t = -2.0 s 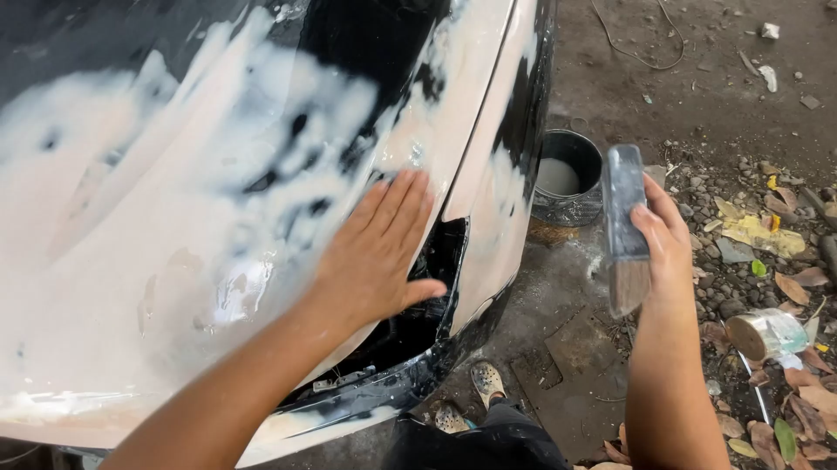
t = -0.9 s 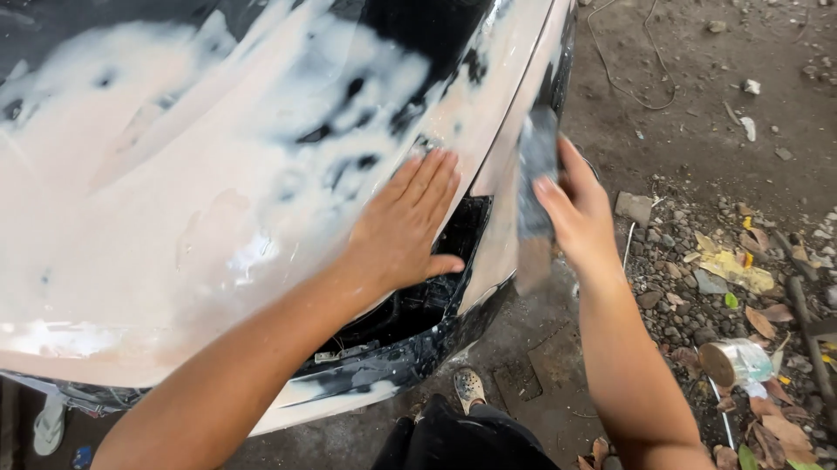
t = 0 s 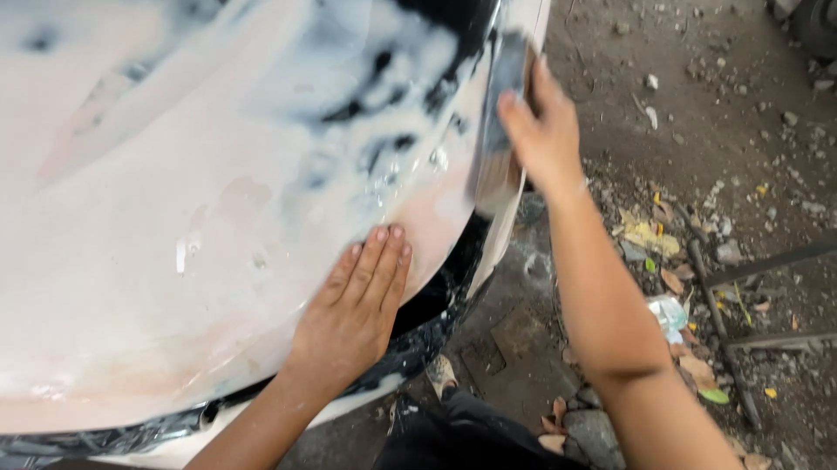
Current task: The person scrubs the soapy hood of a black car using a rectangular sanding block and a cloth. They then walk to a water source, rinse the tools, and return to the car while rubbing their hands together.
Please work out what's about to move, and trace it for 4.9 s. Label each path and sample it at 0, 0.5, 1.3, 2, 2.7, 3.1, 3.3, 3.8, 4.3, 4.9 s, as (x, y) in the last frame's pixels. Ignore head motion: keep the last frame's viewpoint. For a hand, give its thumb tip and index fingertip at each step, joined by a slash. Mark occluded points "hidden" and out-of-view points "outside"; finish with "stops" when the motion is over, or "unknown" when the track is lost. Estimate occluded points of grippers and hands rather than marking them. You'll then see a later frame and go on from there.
wooden sanding block with gray sandpaper: (501, 125) (552, 134) (526, 149) (434, 230) (500, 145) (505, 141) (470, 194) (502, 131) (458, 207) (507, 132)
left hand: (391, 302)/(401, 245) (423, 317)/(419, 239) (460, 324)/(455, 219) (326, 344)/(349, 292) (360, 324)/(384, 276) (365, 322)/(385, 276) (372, 320)/(389, 275) (388, 307)/(402, 257) stops
right hand: (500, 115)/(507, 94) (561, 99)/(563, 64) (530, 127)/(544, 92) (436, 224)/(479, 156) (505, 111)/(554, 73) (493, 124)/(541, 90) (469, 171)/(519, 118) (506, 111)/(548, 80) (463, 190)/(508, 136) (512, 103)/(551, 68)

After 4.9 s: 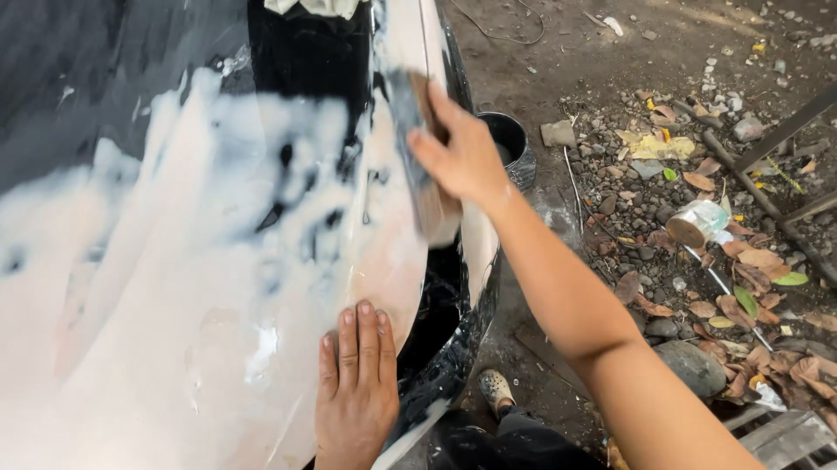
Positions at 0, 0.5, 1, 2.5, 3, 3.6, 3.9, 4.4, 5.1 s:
wooden sanding block with gray sandpaper: (424, 157) (416, 203) (406, 256) (412, 248) (422, 230) (430, 171) (432, 133) (433, 183) (563, 208)
left hand: (384, 359)/(377, 313) (382, 357)/(375, 309) (384, 359)/(376, 311) (388, 356)/(378, 312) (387, 355)/(380, 311) (388, 352)/(382, 308) (387, 352)/(380, 308) (396, 351)/(382, 309) (482, 259)/(434, 188)
right hand: (411, 135)/(439, 81) (403, 187)/(430, 120) (401, 231)/(423, 155) (407, 242)/(425, 161) (414, 223)/(422, 152) (412, 142)/(435, 86) (419, 137)/(444, 80) (419, 168)/(436, 98) (566, 189)/(558, 158)

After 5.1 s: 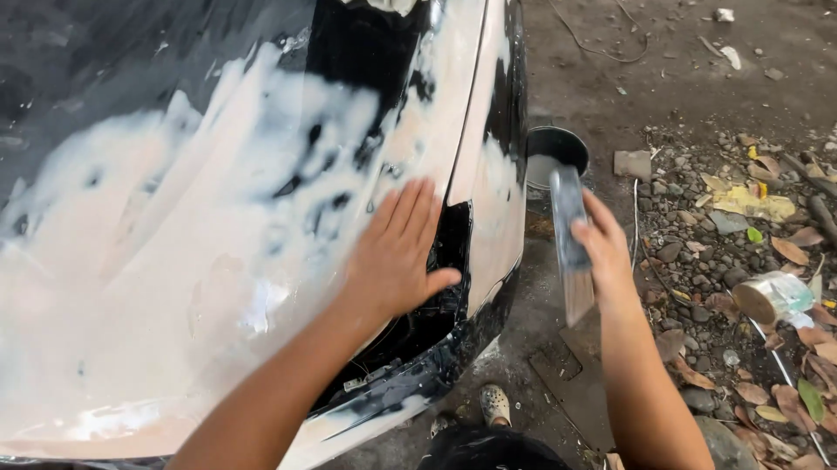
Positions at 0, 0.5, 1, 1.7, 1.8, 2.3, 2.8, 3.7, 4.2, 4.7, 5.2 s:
wooden sanding block with gray sandpaper: (572, 244) (621, 362) (603, 358) (643, 190) (663, 174) (648, 133) outside outside outside outside outside
crumpled off-white cloth: (386, 5) (386, 5) (386, 5) (386, 5) (386, 5) (386, 5) (386, 5) outside outside stops
left hand: (462, 274)/(435, 196) (506, 113)/(479, 44) (457, 251)/(433, 168) (522, 19)/outside outside outside outside outside outside outside outside
right hand: (575, 226)/(582, 193) (625, 342)/(635, 314) (604, 340)/(620, 308) (640, 176)/(637, 152) (662, 159)/(659, 140) (648, 115)/(641, 99) outside outside outside outside outside

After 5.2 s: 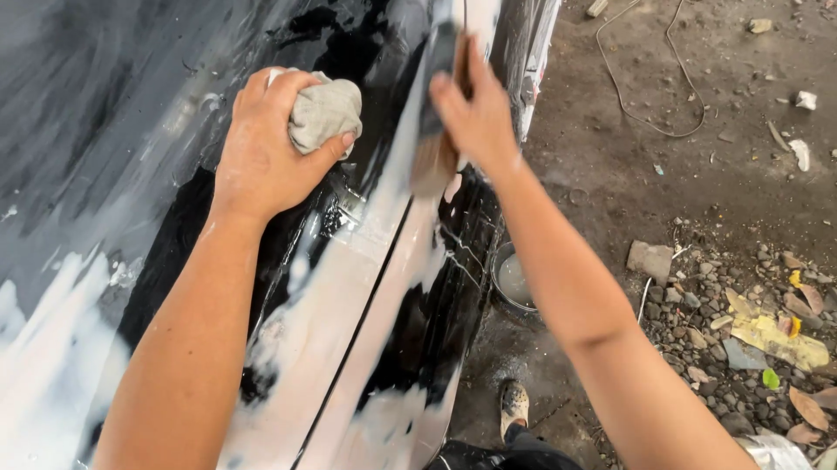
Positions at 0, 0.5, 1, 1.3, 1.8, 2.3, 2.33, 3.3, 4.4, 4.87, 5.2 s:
wooden sanding block with gray sandpaper: (441, 111) (403, 182) (449, 105) (442, 121) (429, 136) (425, 182) (436, 157) (418, 177) (414, 190) (431, 134) (413, 179)
left hand: (349, 145)/(320, 90) (344, 143)/(316, 83) (351, 147)/(323, 87) (350, 145)/(324, 84) (349, 142)/(324, 83) (348, 144)/(319, 87) (349, 144)/(320, 87) (348, 138)/(316, 78) (350, 143)/(321, 89) (350, 143)/(314, 85) (337, 131)/(300, 78)
right hand: (431, 76)/(475, 38) (397, 166)/(437, 109) (447, 71)/(477, 37) (440, 92)/(453, 58) (432, 104)/(469, 69) (414, 161)/(443, 91) (421, 139)/(455, 77) (407, 161)/(436, 90) (405, 171)/(440, 102) (418, 118)/(463, 72) (410, 155)/(444, 109)

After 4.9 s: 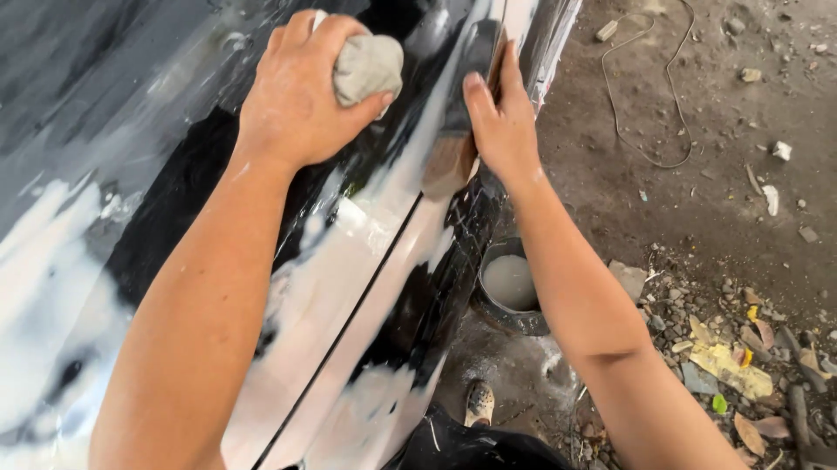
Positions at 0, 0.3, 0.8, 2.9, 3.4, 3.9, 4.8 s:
wooden sanding block with gray sandpaper: (464, 110) (440, 153) (388, 246) (408, 228) (376, 272) (352, 314) (464, 114)
crumpled off-white cloth: (366, 69) (360, 64) (364, 69) (378, 92) (375, 85) (371, 78) (371, 69)
left hand: (384, 104)/(359, 36) (375, 89)/(347, 25) (378, 91)/(348, 33) (387, 104)/(345, 85) unknown
right hand: (458, 90)/(503, 53) (447, 125)/(481, 86) (386, 227)/(436, 161) (387, 238)/(435, 171) (361, 281)/(404, 202) (360, 292)/(398, 206) (454, 102)/(495, 49)

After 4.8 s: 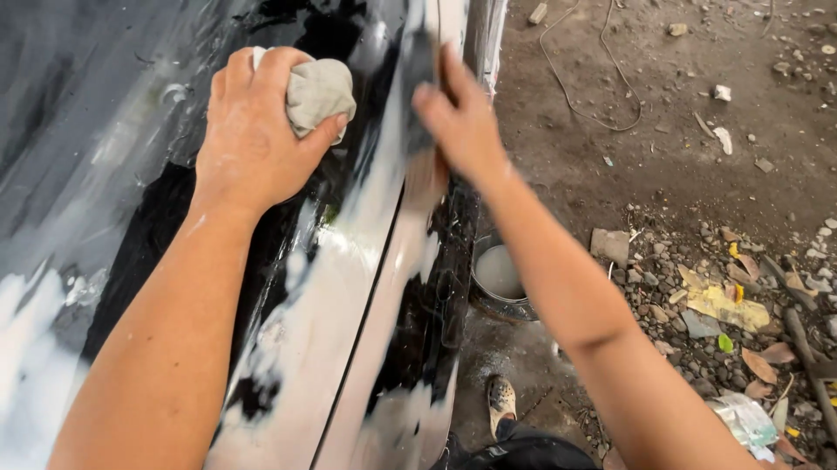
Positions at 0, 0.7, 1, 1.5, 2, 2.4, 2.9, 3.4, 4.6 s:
wooden sanding block with gray sandpaper: (422, 120) (421, 121) (406, 180) (437, 84) (425, 115) (416, 128) (397, 203) (407, 160) (343, 371)
crumpled off-white cloth: (318, 95) (315, 98) (318, 98) (317, 95) (316, 96) (316, 96) (313, 93) (307, 96) (205, 354)
left hand: (339, 124)/(306, 63) (342, 122)/(308, 62) (344, 124)/(308, 65) (342, 127)/(307, 68) (342, 125)/(305, 65) (343, 123)/(304, 65) (343, 126)/(303, 65) (335, 120)/(290, 62) (235, 376)/(181, 339)
right hand: (410, 111)/(438, 51) (416, 88)/(442, 33) (405, 139)/(432, 74) (419, 69)/(445, 21) (415, 87)/(439, 35) (405, 105)/(429, 42) (396, 168)/(422, 95) (393, 162)/(421, 93) (312, 392)/(365, 278)

